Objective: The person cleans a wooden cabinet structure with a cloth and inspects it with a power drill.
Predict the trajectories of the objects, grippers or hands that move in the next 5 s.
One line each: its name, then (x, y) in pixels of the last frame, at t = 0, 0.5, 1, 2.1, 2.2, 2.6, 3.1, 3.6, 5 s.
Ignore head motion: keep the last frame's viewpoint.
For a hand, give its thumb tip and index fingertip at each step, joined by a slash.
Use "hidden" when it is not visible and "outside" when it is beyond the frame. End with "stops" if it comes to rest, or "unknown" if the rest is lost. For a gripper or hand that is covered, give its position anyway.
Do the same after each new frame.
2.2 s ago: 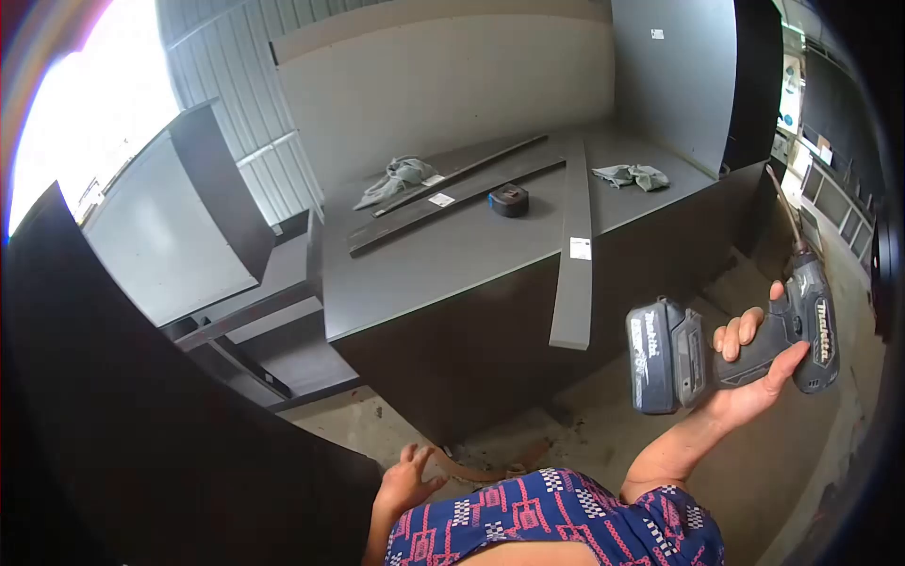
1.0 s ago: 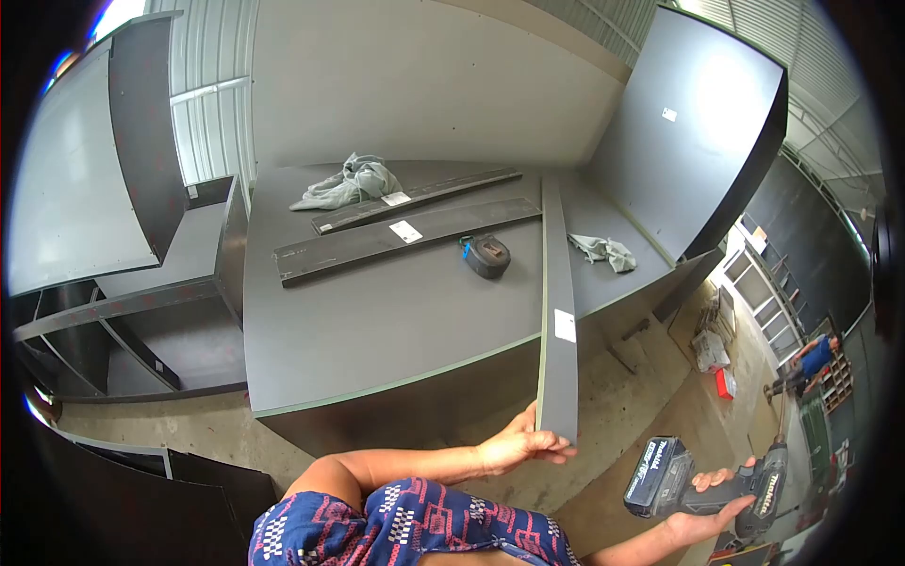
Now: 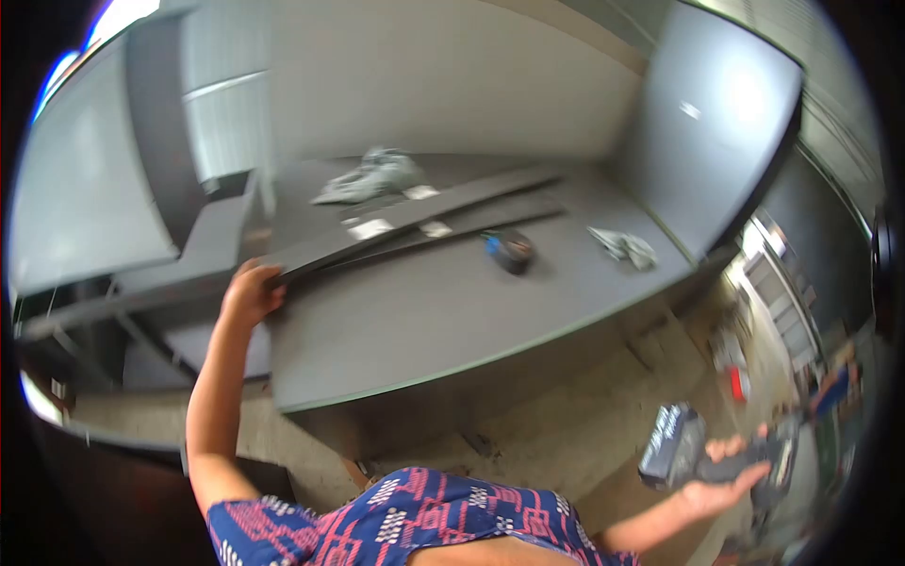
black Makita cordless drill: (728, 461) (718, 465) (644, 427) (433, 455) (430, 456) (431, 455) (530, 438) (537, 433) (542, 426)
long grey wooden strip with white label: (421, 211) (438, 197) stops
left hand: (273, 267)/(264, 255) (280, 301)/(251, 262) (279, 330)/(263, 301) (248, 348)/(258, 321) (247, 347)/(258, 322) (254, 344)/(257, 319) (290, 361)/(267, 332) (283, 357)/(263, 333) (292, 344)/(274, 328)
right hand: (768, 463)/(766, 422) (751, 469)/(744, 428) (666, 438)/(636, 393) (423, 471)/(408, 453) (421, 471)/(406, 453) (417, 472)/(411, 460) (540, 457)/(506, 436) (541, 450)/(514, 435) (542, 445)/(517, 438)

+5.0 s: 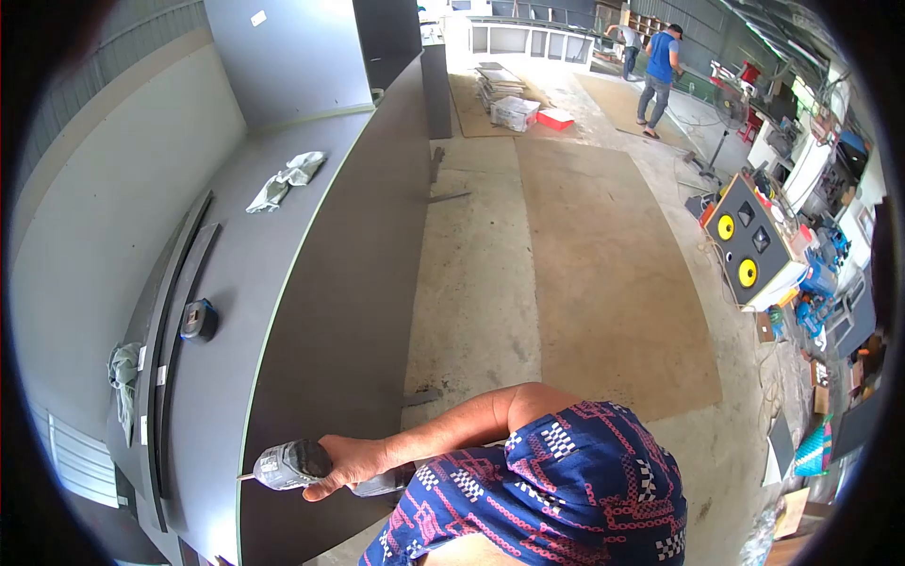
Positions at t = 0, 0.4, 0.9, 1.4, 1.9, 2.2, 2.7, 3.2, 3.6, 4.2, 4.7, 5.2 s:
black Makita cordless drill: (314, 467) (317, 466) (353, 355) (367, 294) (360, 307) (361, 307) (361, 307) (360, 304) (372, 279) (378, 283) (385, 271) (360, 257)
left hand: (215, 554)/(206, 555) (220, 557)/(209, 554) (214, 482)/(183, 487) (206, 448)/(188, 476) (208, 454)/(192, 483) unknown
right hand: (314, 498)/(323, 484) (308, 487)/(300, 471) (356, 368)/(343, 363) (367, 297)/(354, 302) (354, 302)/(333, 308) (355, 302)/(335, 309) (360, 305)/(337, 309) (366, 308)/(358, 319) (375, 280)/(351, 287) (373, 271)/(353, 270) (385, 263)/(362, 261) (352, 234)/(333, 239)

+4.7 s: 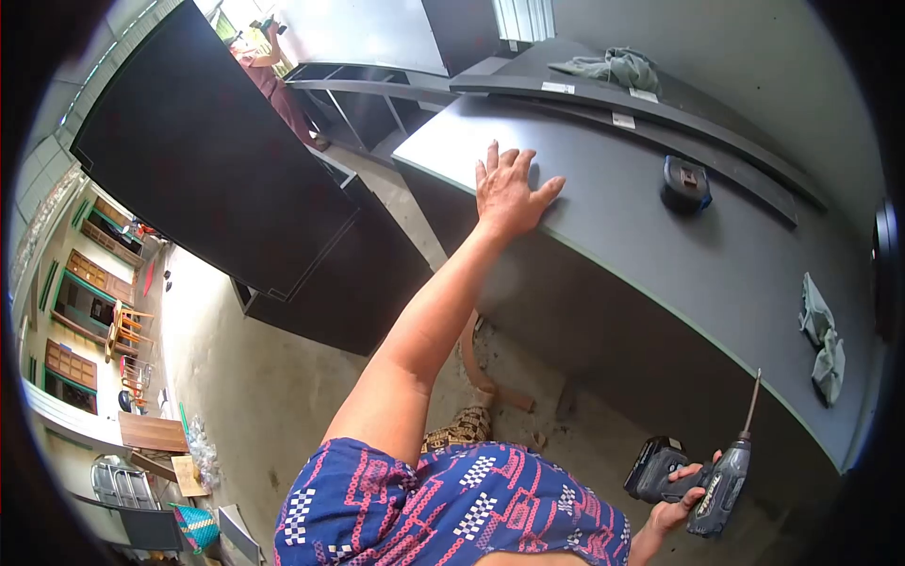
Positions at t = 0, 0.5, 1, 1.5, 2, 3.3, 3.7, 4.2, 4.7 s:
black Makita cordless drill: (696, 484) (726, 467) (740, 420) (733, 395) (724, 404) (726, 405) (733, 403) (767, 463) (766, 507)
left hand: (561, 183)/(529, 151) (559, 184)/(529, 150) (558, 186)/(533, 149) (555, 184)/(532, 147) (556, 184)/(532, 146) (558, 187)/(533, 153) (557, 188)/(531, 154) (548, 184)/(527, 153) (543, 181)/(523, 152)
right hand: (702, 495)/(722, 453) (751, 474)/(760, 430) (773, 414)/(750, 397) (764, 386)/(739, 381) (746, 390)/(734, 388) (748, 393)/(740, 382) (743, 403)/(730, 387) (775, 470)/(765, 444) (777, 510)/(775, 487)

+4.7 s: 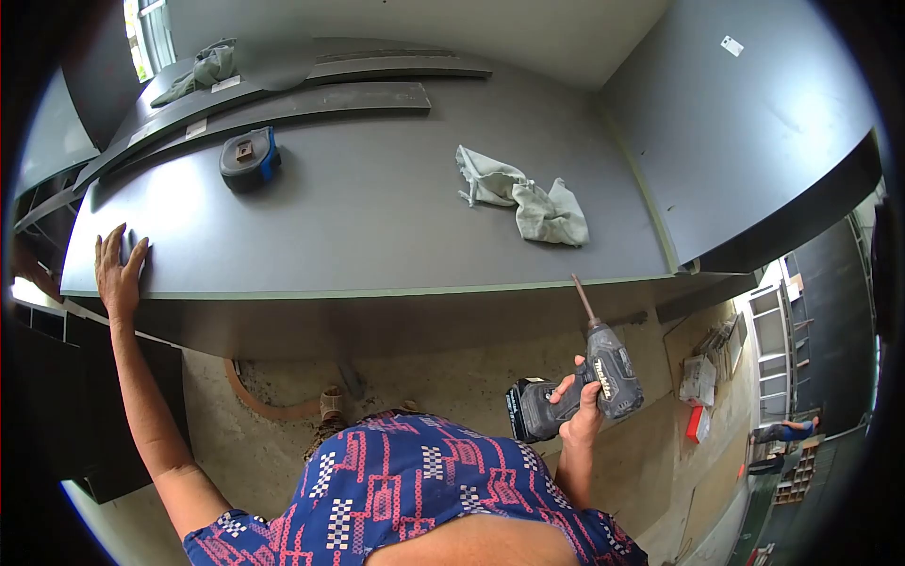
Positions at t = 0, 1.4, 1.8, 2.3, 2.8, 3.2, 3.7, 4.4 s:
black Makita cordless drill: (583, 386) (264, 303) (124, 237) (185, 160) outside (430, 30) (398, 20) (323, 34)
left hand: (140, 244)/(120, 226) (260, 460)/(269, 312) (161, 392)/(199, 283) (188, 313)/(248, 219) (224, 95)/(208, 82) (244, 123)/(227, 92) (254, 112)/(230, 87) unknown
right hand: (598, 386)/(581, 359) (245, 237)/(229, 220) (94, 279)/(111, 227) (140, 182)/(167, 141) outside (385, 18)/(400, 8) (357, 2)/outside (288, 19)/(303, 20)

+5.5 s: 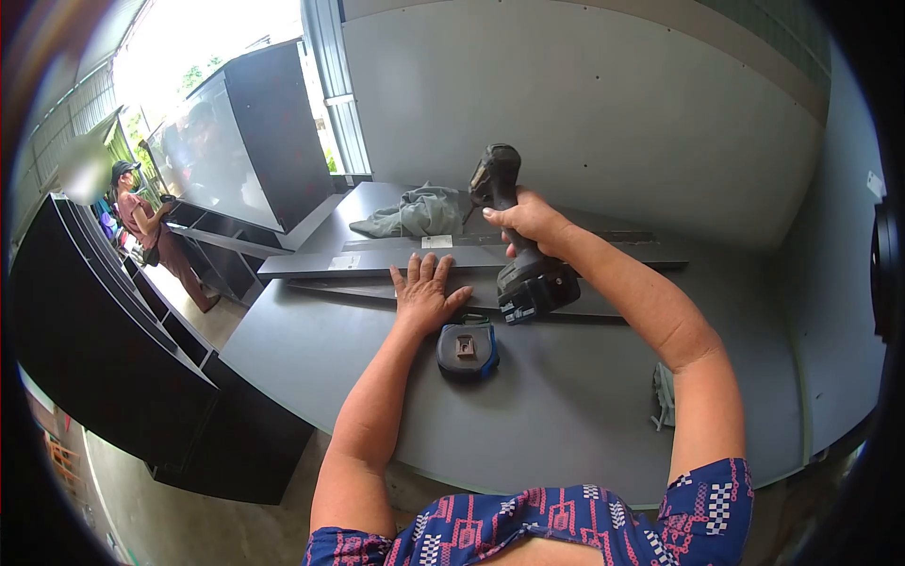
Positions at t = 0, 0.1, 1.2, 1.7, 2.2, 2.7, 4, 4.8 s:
black Makita cordless drill: (515, 233) (507, 232) (492, 234) (481, 230) (428, 232) (431, 243) (436, 249) (377, 218)
right hand: (483, 214)/(492, 209) (473, 215)/(481, 210) (456, 221)/(466, 215) (438, 217)/(446, 204) (387, 238)/(396, 213) (405, 250)/(405, 223) (418, 260)/(415, 229) (337, 241)/(342, 188)

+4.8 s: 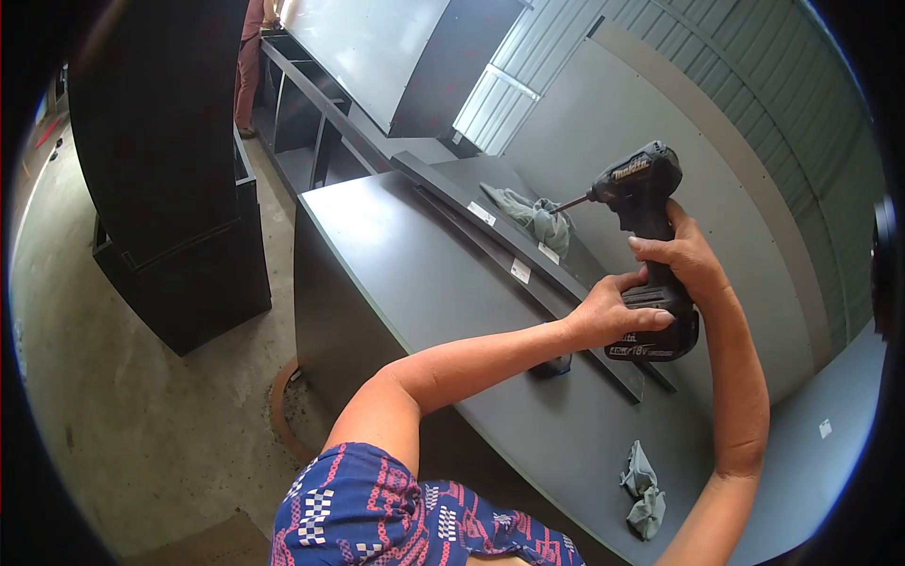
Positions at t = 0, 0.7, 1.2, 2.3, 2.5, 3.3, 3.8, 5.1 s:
black Makita cordless drill: (652, 248) (466, 221) (406, 206) (480, 276) (565, 401) outside hidden outside
left hand: (664, 321)/(650, 280) (484, 300)/(494, 263) (417, 269)/(432, 246) (430, 426)/(470, 345) (464, 503)/(522, 429) outside outside (641, 549)/(657, 514)
right hand: (638, 242)/(640, 207) (439, 221)/(468, 176) (378, 207)/(404, 172) (435, 300)/(469, 248) (543, 431)/(571, 370) outside unknown

